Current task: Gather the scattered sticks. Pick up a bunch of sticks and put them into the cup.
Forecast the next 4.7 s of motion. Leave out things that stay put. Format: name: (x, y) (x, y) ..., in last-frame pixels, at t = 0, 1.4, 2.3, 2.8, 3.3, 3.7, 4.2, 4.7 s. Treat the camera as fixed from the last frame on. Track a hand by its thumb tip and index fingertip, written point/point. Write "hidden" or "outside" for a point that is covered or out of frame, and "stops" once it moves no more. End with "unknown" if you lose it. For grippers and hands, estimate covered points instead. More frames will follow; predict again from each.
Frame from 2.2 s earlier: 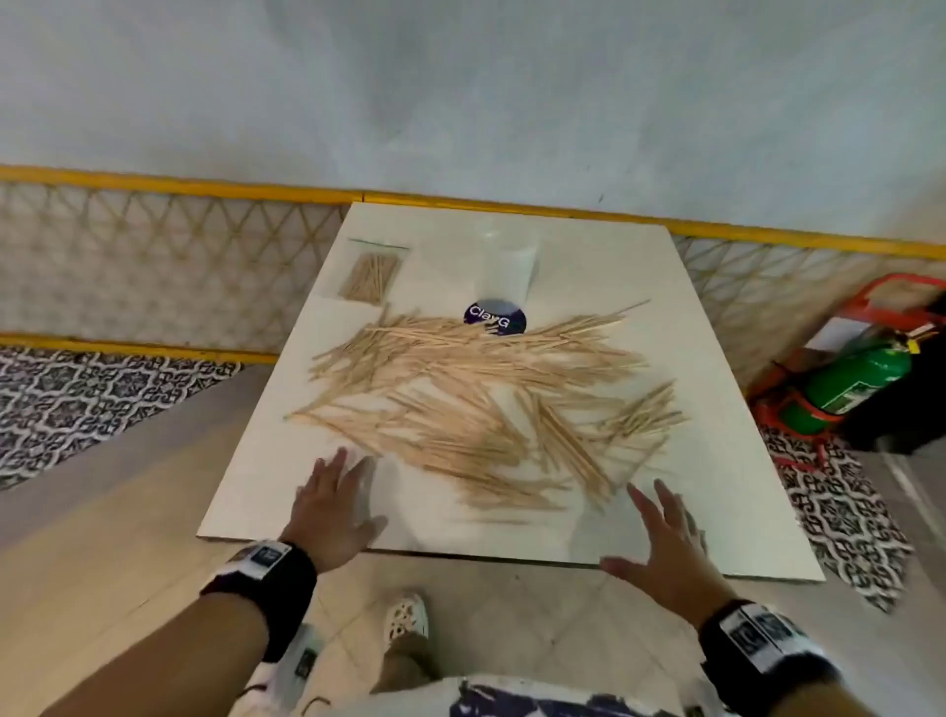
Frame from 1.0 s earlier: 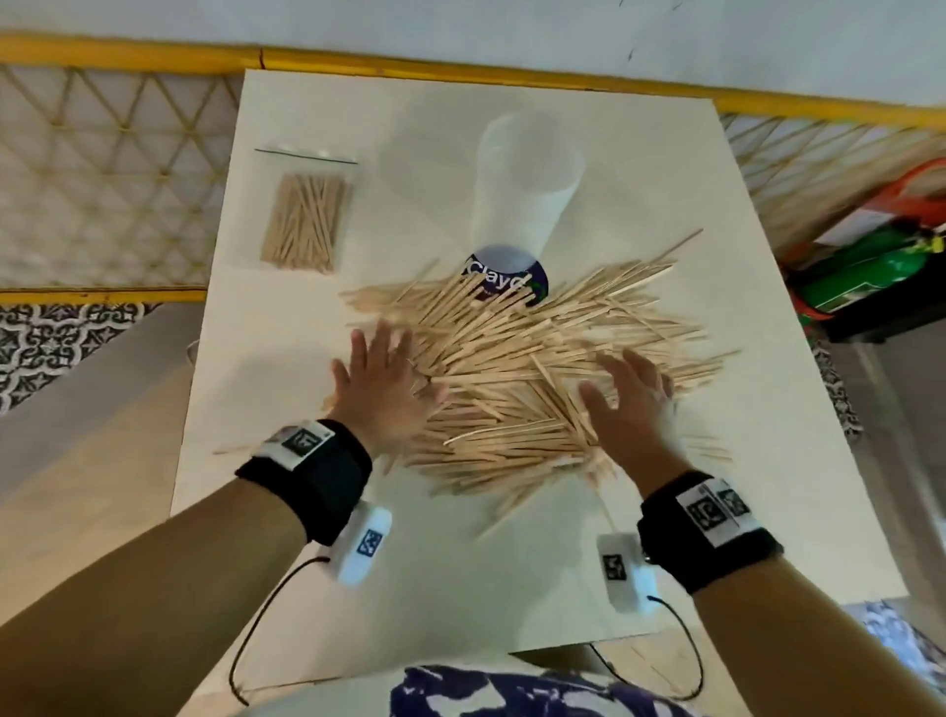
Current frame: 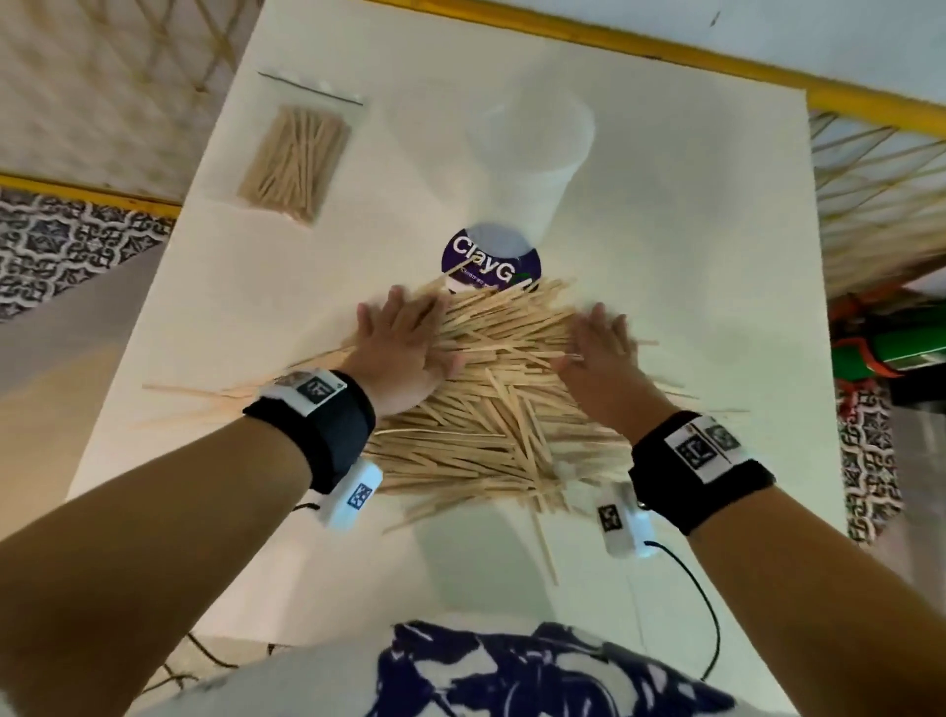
pile of loose wooden sticks: (488, 399) (434, 439) (435, 408) (452, 428) stops
bunch of wooden sticks: hidden hidden (446, 306) (455, 321) (465, 286) (465, 235) (503, 259) (485, 238)
left hand: (461, 355)/(445, 293) (312, 556)/(330, 415) (414, 313)/(401, 317) (424, 356)/(402, 276) (345, 309)/(335, 308) (420, 304)/(415, 315) (457, 343)/(453, 317) (452, 239)/(453, 248)
right hand: (561, 358)/(579, 316) (516, 601)/(584, 484) (460, 347)/(472, 289) (490, 357)/(496, 301) (574, 328)/(561, 326) (458, 293)/(472, 321) (457, 277)/(459, 299) (420, 271)/(420, 285)

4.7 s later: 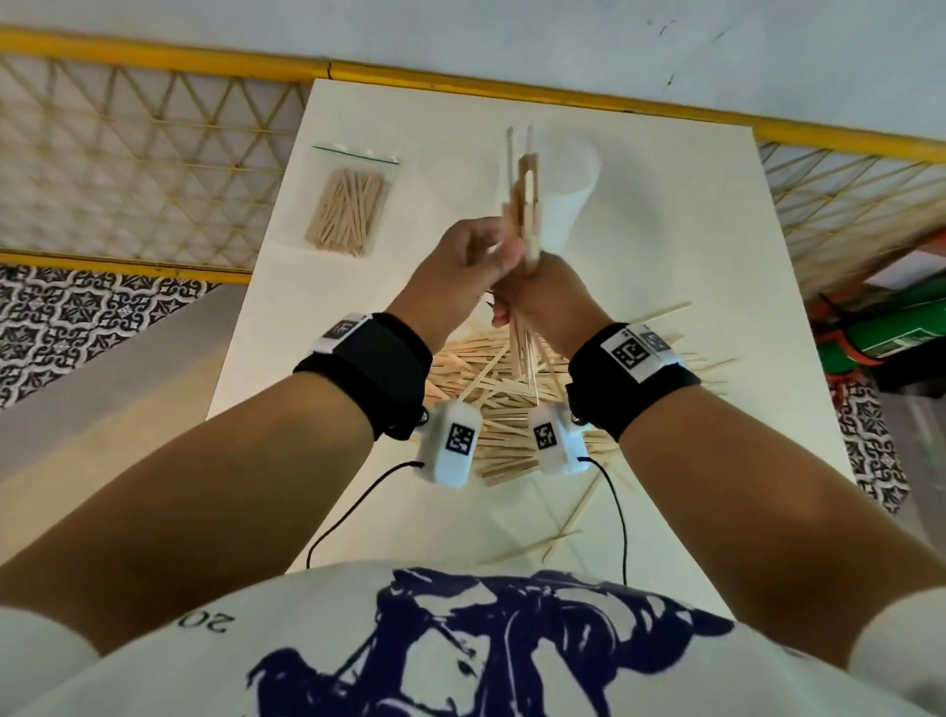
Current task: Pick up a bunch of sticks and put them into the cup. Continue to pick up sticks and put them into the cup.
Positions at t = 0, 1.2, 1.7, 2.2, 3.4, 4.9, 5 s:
pile of loose wooden sticks: (503, 402) (503, 402) (503, 402) (557, 391) (553, 397) (536, 391) (536, 391)
bunch of wooden sticks: (523, 251) (588, 148) (542, 226) stops
left hand: (520, 240)/(515, 251) (491, 267)/(510, 287) (524, 343)/(508, 301) (528, 362)/(516, 327) (527, 446)/(473, 347) (437, 335)/(423, 339) (443, 321)/(432, 335)
right hand: (486, 274)/(489, 283) (550, 126)/(565, 128) (591, 110)/(604, 104) (580, 346)/(591, 326) (561, 440)/(593, 340) (595, 295)/(592, 297) (574, 287)/(585, 296)

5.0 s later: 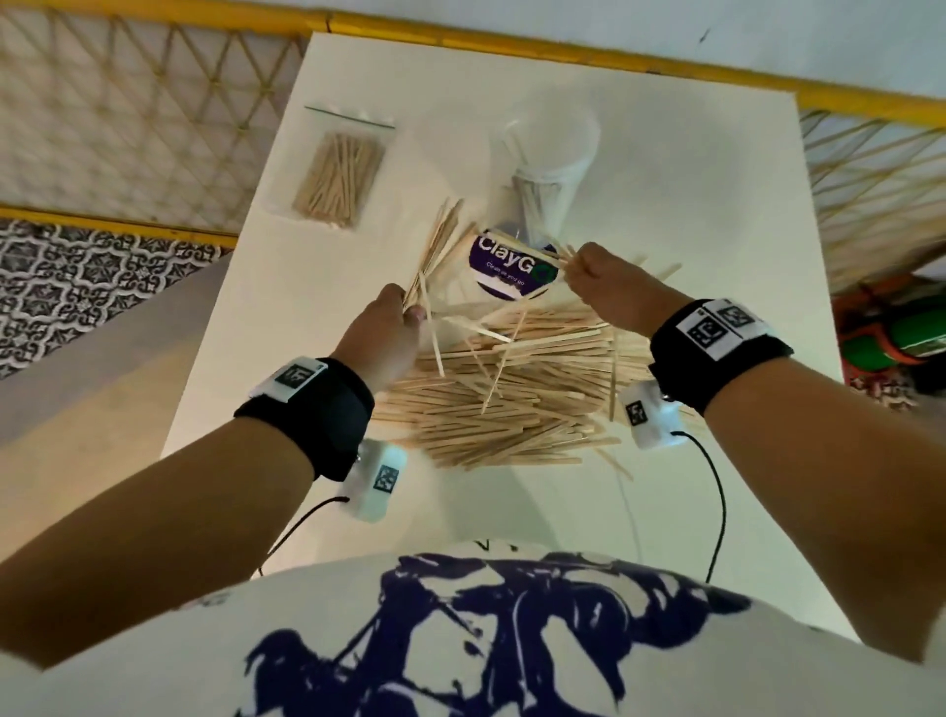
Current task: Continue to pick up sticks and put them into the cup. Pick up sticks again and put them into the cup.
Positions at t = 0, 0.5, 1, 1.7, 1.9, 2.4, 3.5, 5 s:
bunch of wooden sticks: (473, 266) (469, 247) (532, 249) (524, 213) (577, 128) (516, 207) (531, 190) (531, 190)
left hand: (421, 301)/(410, 316) (469, 278)/(479, 290) (491, 276)/(489, 290) (504, 180)/(507, 193) (431, 216)/(471, 247) (452, 262)/(500, 293) (510, 299)/(494, 268) (399, 353)/(394, 338)
right hand: (565, 270)/(576, 281) (465, 263)/(482, 303) (502, 225)/(493, 249) (488, 214)/(481, 224) (513, 67)/(505, 142) (456, 161)/(464, 181) (637, 77)/(640, 70) (556, 326)/(560, 314)

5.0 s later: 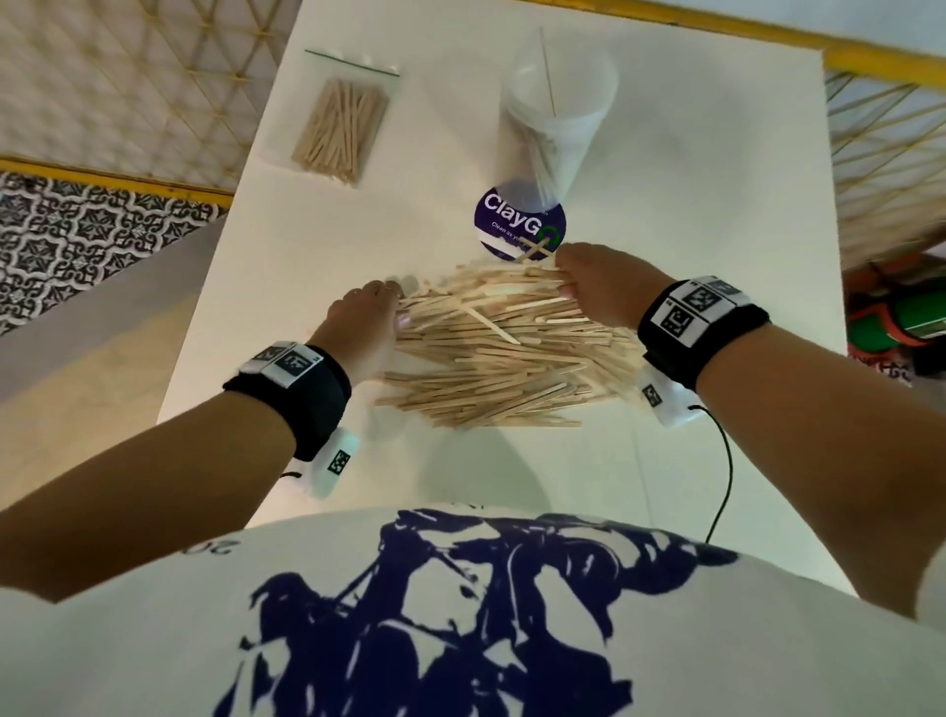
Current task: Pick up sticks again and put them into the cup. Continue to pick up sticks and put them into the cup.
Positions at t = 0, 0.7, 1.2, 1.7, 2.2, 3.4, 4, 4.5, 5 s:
pile of loose wooden sticks: (510, 355) (510, 355) (510, 355) (510, 355) (510, 355) (510, 355) (510, 355) (522, 340) (519, 342)
bunch of wooden sticks: (480, 288) (492, 204) (498, 207) (550, 109) (489, 170) outside (530, 102) stops
left hand: (401, 312)/(396, 297) (477, 251)/(483, 251) (516, 199)/(488, 154) (424, 158)/(461, 193) (449, 215)/(492, 219) (472, 191)/(469, 211) (475, 217)/(473, 183) (449, 357)/(424, 279) (475, 396)/(458, 298)
right hand: (561, 289)/(565, 277) (457, 236)/(483, 224) (477, 212)/(481, 198) (492, 104)/(510, 115) (433, 142)/(447, 146) outside (551, 228)/(546, 214) (621, 302)/(645, 270) (546, 350)/(597, 276)

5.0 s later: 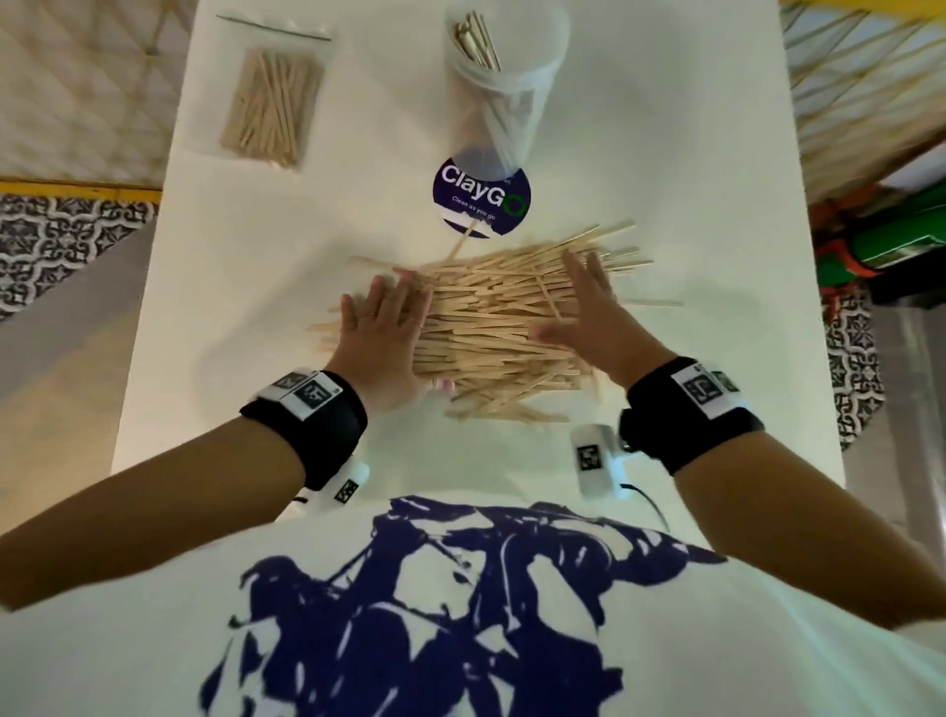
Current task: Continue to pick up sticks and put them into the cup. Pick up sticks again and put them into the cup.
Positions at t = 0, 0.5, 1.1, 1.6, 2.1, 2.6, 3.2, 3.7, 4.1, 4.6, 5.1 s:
pile of loose wooden sticks: (495, 325) (489, 309) (489, 311) (489, 311) (489, 311) (489, 311) (489, 311) (489, 311) (528, 293) (514, 347) (502, 375)
bunch of wooden sticks: hidden (473, 288) (451, 247) (465, 244) (481, 219) (457, 129) (471, 155) (494, 96) stops
left hand: (456, 384)/(425, 282) (420, 328)/(428, 299) (349, 292)/(343, 297) (453, 290)/(463, 302) (462, 254)/(442, 273) (407, 123)/(443, 164) (430, 201)/(476, 203) (442, 186)/(444, 192) (485, 284)/(469, 243) (436, 351)/(414, 288) (476, 436)/(445, 306)
right hand: (524, 329)/(568, 244) (529, 324)/(523, 279) (572, 266)/(560, 261) (498, 247)/(489, 258) (453, 212)/(448, 235) (401, 161)/(410, 170) (424, 120)/(423, 112) outside (551, 238)/(551, 229) (496, 494)/(494, 366) (552, 409)/(600, 306)

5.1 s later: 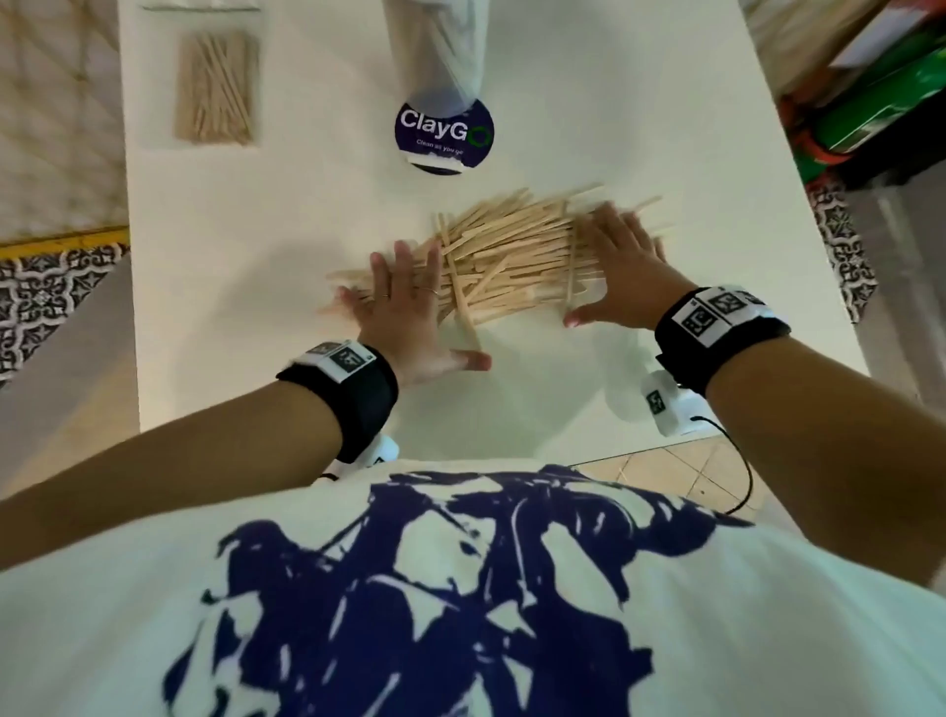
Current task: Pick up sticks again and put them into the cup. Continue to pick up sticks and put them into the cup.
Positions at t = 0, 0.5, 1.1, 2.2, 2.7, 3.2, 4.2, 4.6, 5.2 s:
pile of loose wooden sticks: (506, 263) (507, 244) (501, 239) (501, 239) (501, 239) (501, 239) (501, 239) (501, 239) (480, 235)
bunch of wooden sticks: hidden (493, 236) (445, 239) (494, 166) (466, 124) (446, 82) (447, 35) outside outside
left hand: (491, 362)/(433, 242) (445, 286)/(416, 216) (398, 280)/(379, 254) (515, 214)/(500, 217) (495, 96)/(492, 117) (438, 140)/(469, 126) (433, 191)/(457, 186) (394, 165)/(382, 170) (440, 235)/(443, 205)
right hand: (559, 325)/(584, 215) (536, 256)/(530, 169) (515, 207)/(500, 193) (472, 160)/(480, 183) (461, 170)/(451, 167) (399, 71)/(407, 60) outside outside (488, 203)/(458, 203)

